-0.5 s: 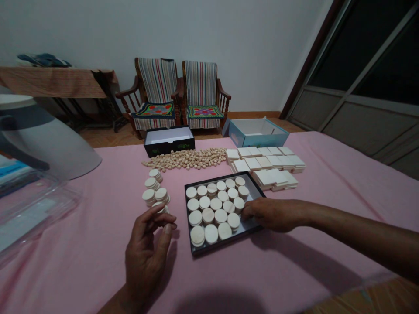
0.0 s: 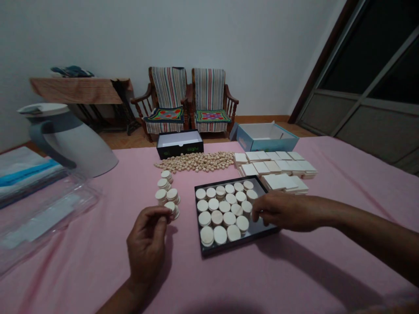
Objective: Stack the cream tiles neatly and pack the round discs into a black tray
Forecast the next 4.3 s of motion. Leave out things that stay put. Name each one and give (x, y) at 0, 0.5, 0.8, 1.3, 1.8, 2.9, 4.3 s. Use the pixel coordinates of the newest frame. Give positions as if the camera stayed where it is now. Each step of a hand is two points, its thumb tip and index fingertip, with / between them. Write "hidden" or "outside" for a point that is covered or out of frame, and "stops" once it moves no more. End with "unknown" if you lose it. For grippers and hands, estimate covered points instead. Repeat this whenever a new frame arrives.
stack of cream round discs: (173, 196) (173, 196) (173, 196) (171, 196) (174, 198) (249, 196) (262, 217)
left hand: (167, 216)/(167, 213) (143, 208)/(140, 202) (139, 207)/(136, 202) (140, 207)/(137, 202) (140, 207)/(137, 202) (151, 208)/(150, 204) (152, 208)/(151, 205)
right hand: (266, 216)/(254, 225) (192, 186)/(187, 190) (172, 193)/(177, 196) (168, 203)/(171, 202) (168, 205)/(173, 203) (258, 208)/(249, 198) (270, 224)/(274, 221)

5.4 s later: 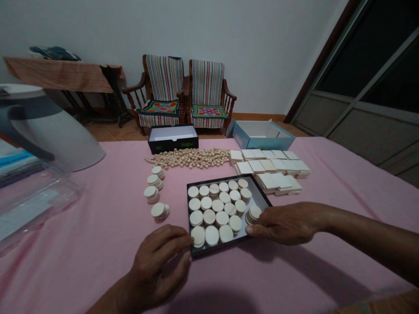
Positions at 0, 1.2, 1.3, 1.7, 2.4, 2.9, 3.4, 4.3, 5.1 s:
stack of cream round discs: (254, 215) (252, 205) stops
stack of cream round discs: (160, 211) (160, 211) (160, 211) (160, 211) (160, 211) (160, 211) (159, 213) (158, 215) (159, 221)
left hand: (184, 249)/(195, 245) (179, 244)/(190, 239) (179, 241)/(187, 232) (184, 235)/(186, 216) (189, 236)/(188, 208) (115, 207)/(127, 199) (96, 205)/(111, 196) (104, 203)/(115, 196) (107, 203)/(118, 197)
right hand: (246, 234)/(272, 250) (259, 181)/(258, 186) (259, 179)/(257, 183) (246, 172)/(249, 187) (247, 174)/(243, 176) (201, 196)/(196, 188) (135, 229)/(151, 211) (151, 236)/(163, 220) (160, 253)/(154, 244)

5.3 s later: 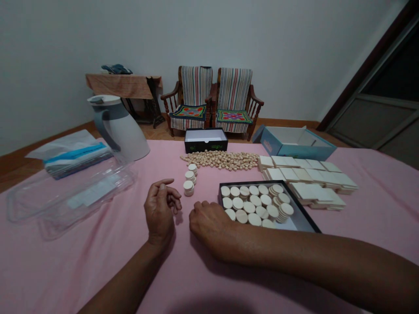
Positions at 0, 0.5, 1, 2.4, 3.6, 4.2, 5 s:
stack of cream round discs: (199, 212) (201, 216) (282, 208) (280, 227) stops
left hand: (166, 186)/(171, 183) (168, 186)/(173, 183) (218, 214)/(214, 225) (226, 228)/(217, 235) (226, 225)/(217, 235) (168, 188)/(173, 187) (171, 187)/(177, 189)
right hand: (202, 237)/(195, 226) (204, 226)/(200, 207) (292, 216)/(285, 204) (286, 228)/(283, 231) (286, 188)/(278, 185) (206, 174)/(197, 167) (197, 178)/(190, 173)

